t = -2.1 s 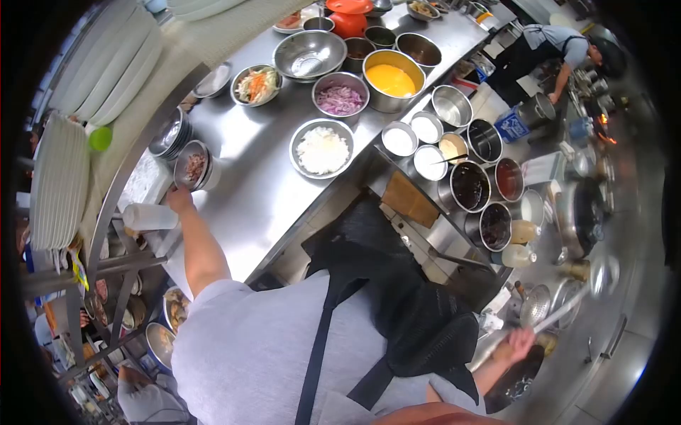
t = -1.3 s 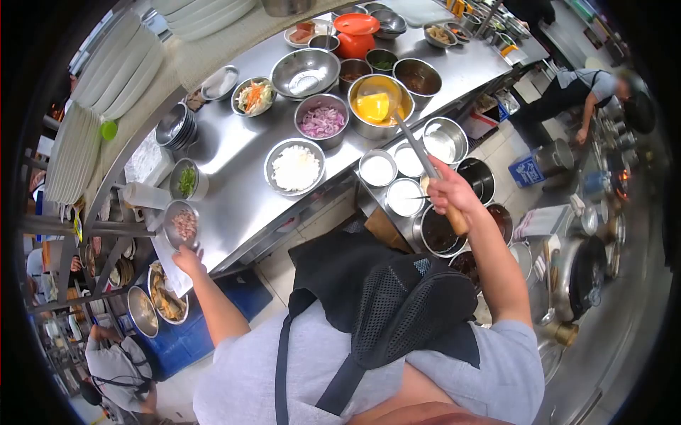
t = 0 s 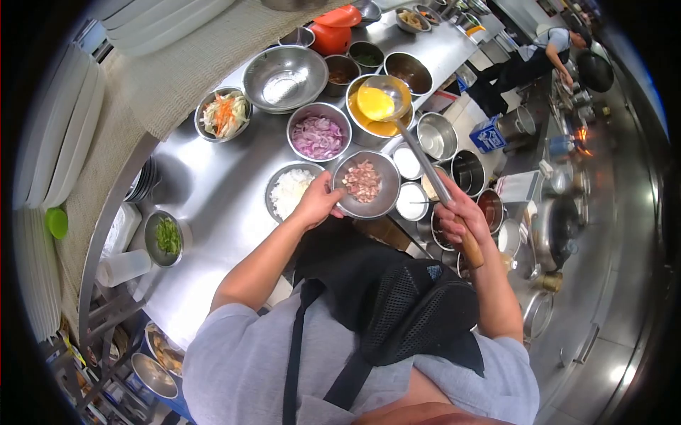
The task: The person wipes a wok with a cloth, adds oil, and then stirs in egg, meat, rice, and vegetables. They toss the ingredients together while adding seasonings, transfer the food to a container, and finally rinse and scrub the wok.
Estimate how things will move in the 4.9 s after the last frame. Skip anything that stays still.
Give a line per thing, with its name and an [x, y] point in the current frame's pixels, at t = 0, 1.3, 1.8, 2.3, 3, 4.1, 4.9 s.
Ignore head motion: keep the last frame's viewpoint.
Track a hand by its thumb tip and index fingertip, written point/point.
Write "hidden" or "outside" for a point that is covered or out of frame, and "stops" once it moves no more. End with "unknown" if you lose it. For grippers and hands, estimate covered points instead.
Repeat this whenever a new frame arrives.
long steel ladle with wooden handle: [417, 152] [455, 166] [504, 319] [485, 421] [472, 400] [474, 407] [482, 405]
small steel bowl (diced meat): [365, 184] [394, 144] [457, 229] [500, 367] [521, 385] [487, 326] hidden
left hand: [346, 190]/[343, 183] [374, 145]/[370, 144] [458, 216]/[449, 203] [507, 356]/[503, 356] [512, 382]/[515, 378] [481, 323]/[483, 314] [373, 288]/[369, 282]
right hand: [451, 202]/[439, 175] [485, 239]/[470, 199] [492, 375]/[493, 343] outside [436, 405]/[445, 410] [455, 417]/[451, 419] [451, 395]/[456, 393]

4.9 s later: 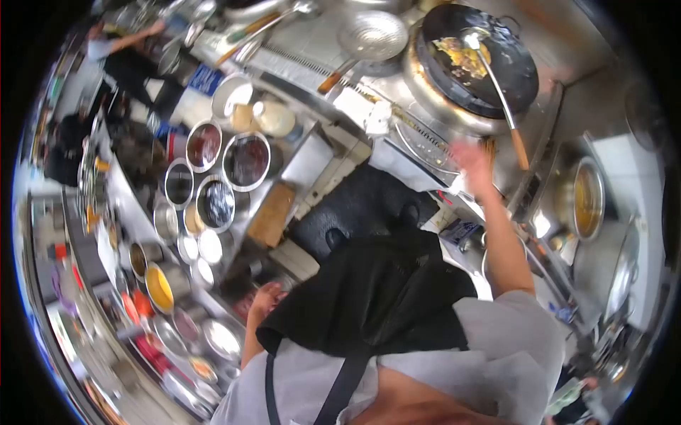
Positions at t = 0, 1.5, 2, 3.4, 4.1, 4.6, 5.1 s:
long steel ladle with wooden handle: [496, 90] [505, 89] [485, 87] [493, 88] [494, 72] [518, 134] [534, 120]
black wok: [479, 61] [479, 61] [479, 61] [479, 61] [481, 55] [465, 67] [468, 63]
left hand: [279, 286]/[281, 283] [363, 192]/[362, 189] [358, 283]/[369, 279] [417, 107]/[418, 111] [469, 97]/[467, 90] [478, 110]/[465, 105] [464, 116]/[452, 108]
right hand: [459, 159]/[457, 148] [507, 142]/[513, 116] [453, 114]/[476, 103] [470, 109]/[488, 103] [487, 112]/[500, 94] [483, 218]/[507, 192] [498, 192]/[525, 172]

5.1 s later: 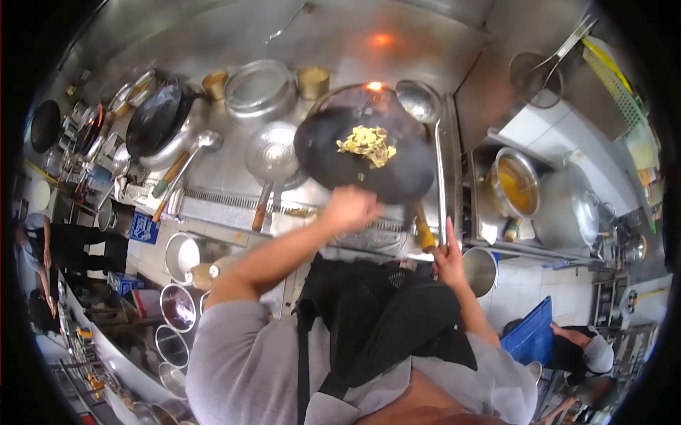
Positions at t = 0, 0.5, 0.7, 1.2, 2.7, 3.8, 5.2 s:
long steel ladle with wooden handle: [439, 165] [398, 151] [396, 144] [406, 158] [456, 202] [438, 235] [438, 235]
black wok: [365, 153] [372, 126] [372, 126] [372, 126] [362, 146] [379, 129] [379, 129]
left hand: [381, 211]/[368, 208] [374, 214]/[377, 197] [339, 247]/[340, 234] [338, 239]/[339, 227] [379, 184]/[362, 186] [405, 277]/[402, 259] outside
right hand: [435, 250]/[449, 220] [409, 185]/[412, 169] [399, 187]/[407, 165] [421, 203]/[424, 180] [445, 265]/[457, 240] [407, 375]/[412, 370] outside

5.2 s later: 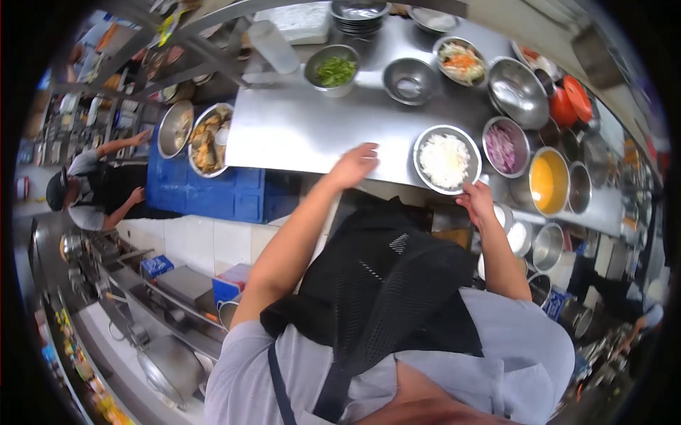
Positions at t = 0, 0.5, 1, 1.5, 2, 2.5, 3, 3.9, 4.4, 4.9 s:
long steel ladle with wooden handle: [283, 373] [283, 373] [283, 373] [283, 373] [283, 373] [283, 373] [283, 373] [280, 378] [274, 411] outside
steel bowl (white rice): [447, 159] [291, 207] outside outside outside [244, 330] [320, 136] hidden hidden hidden
sauce squeeze bottle: [447, 384] [447, 384] [447, 384] [447, 384] [447, 384] [447, 384] [447, 384] [447, 384] outside outside
left hand: [377, 162]/[375, 148] [278, 235]/[273, 221] outside outside outside [253, 343]/[252, 338] [294, 248]/[291, 238] [450, 389]/[457, 385] outside outside
right hand: [464, 183]/[458, 179] [319, 192]/[321, 197] [297, 261]/[295, 261] [270, 334]/[267, 330] [300, 266]/[297, 264] [326, 243]/[323, 237] [367, 235]/[361, 231] [280, 355]/[271, 364] [279, 388]/[278, 389] outside

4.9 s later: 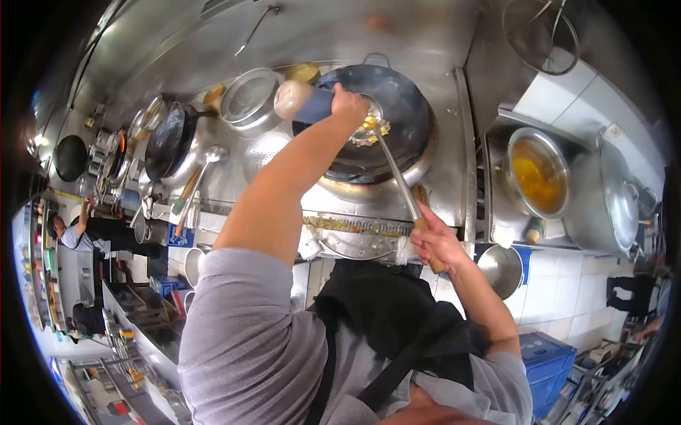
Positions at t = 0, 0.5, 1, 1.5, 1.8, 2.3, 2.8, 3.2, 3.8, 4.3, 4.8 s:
long steel ladle with wooden handle: [394, 170] [394, 154] [366, 116] [347, 83] [335, 89] [386, 77] [359, 96] [365, 80] [357, 92] [343, 83] [338, 99]
black wok: [367, 124] [367, 124] [367, 124] [367, 124] [367, 124] [348, 160] [336, 148] [317, 157] [325, 124] [296, 126] [296, 126]
sauce squeeze bottle: [304, 103] [269, 66] [225, 219] [235, 282] stops
left hand: [357, 108]/[356, 110] [332, 74]/[330, 75] [207, 195]/[207, 192] [233, 301]/[229, 299] [293, 250]/[294, 248] [343, 215]/[335, 217] [340, 215]/[333, 215] [326, 221]/[319, 223] [339, 188]/[338, 181] [290, 290]/[290, 286] [143, 352]/[153, 332]
right hand: [417, 233]/[419, 204] [414, 223]/[416, 187] [374, 110]/[372, 105] [305, 33]/[317, 34] [302, 49]/[314, 54] outside [307, 24]/[320, 34] outside/[321, 8] [325, 32]/[337, 39] [291, 49]/[306, 53] [308, 67]/[320, 74]

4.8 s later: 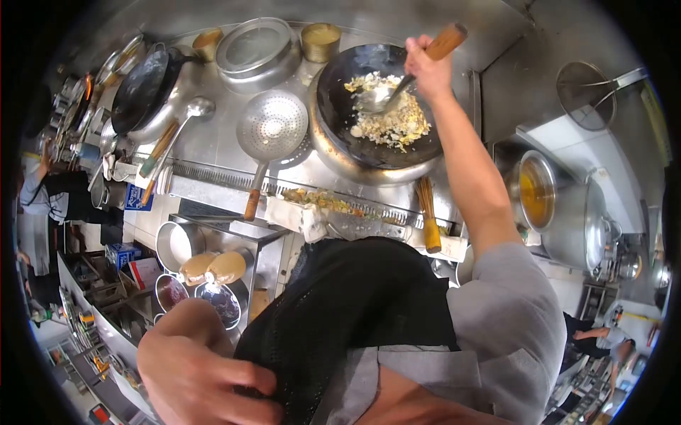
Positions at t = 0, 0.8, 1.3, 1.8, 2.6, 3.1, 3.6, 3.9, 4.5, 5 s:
long steel ladle with wooden handle: [404, 83] [448, 111] [451, 86] [393, 74] [459, 107] [480, 95] [460, 86] [416, 87] [443, 92] [403, 89]
black wok: [380, 106] [385, 104] [392, 102] [376, 98] [382, 127] [366, 156] [356, 158] [364, 127] [354, 130] [361, 101]
left hand: outside/[247, 424] [379, 163]/[373, 162] [379, 167]/[367, 165] [382, 168]/[373, 168] [393, 195]/[379, 194] [375, 236]/[368, 232] [370, 232]/[358, 230] [362, 208]/[351, 210] [368, 195]/[356, 197] [287, 174]/[284, 161]
right hand: [408, 43]/[419, 56] [460, 59]/[464, 70] [481, 46]/[484, 58] [409, 44]/[414, 51] [506, 49]/[508, 56] [545, 48]/[539, 62] [519, 16]/[513, 35] [457, 25]/[460, 38] [500, 15]/[499, 33] [435, 44]/[443, 59]

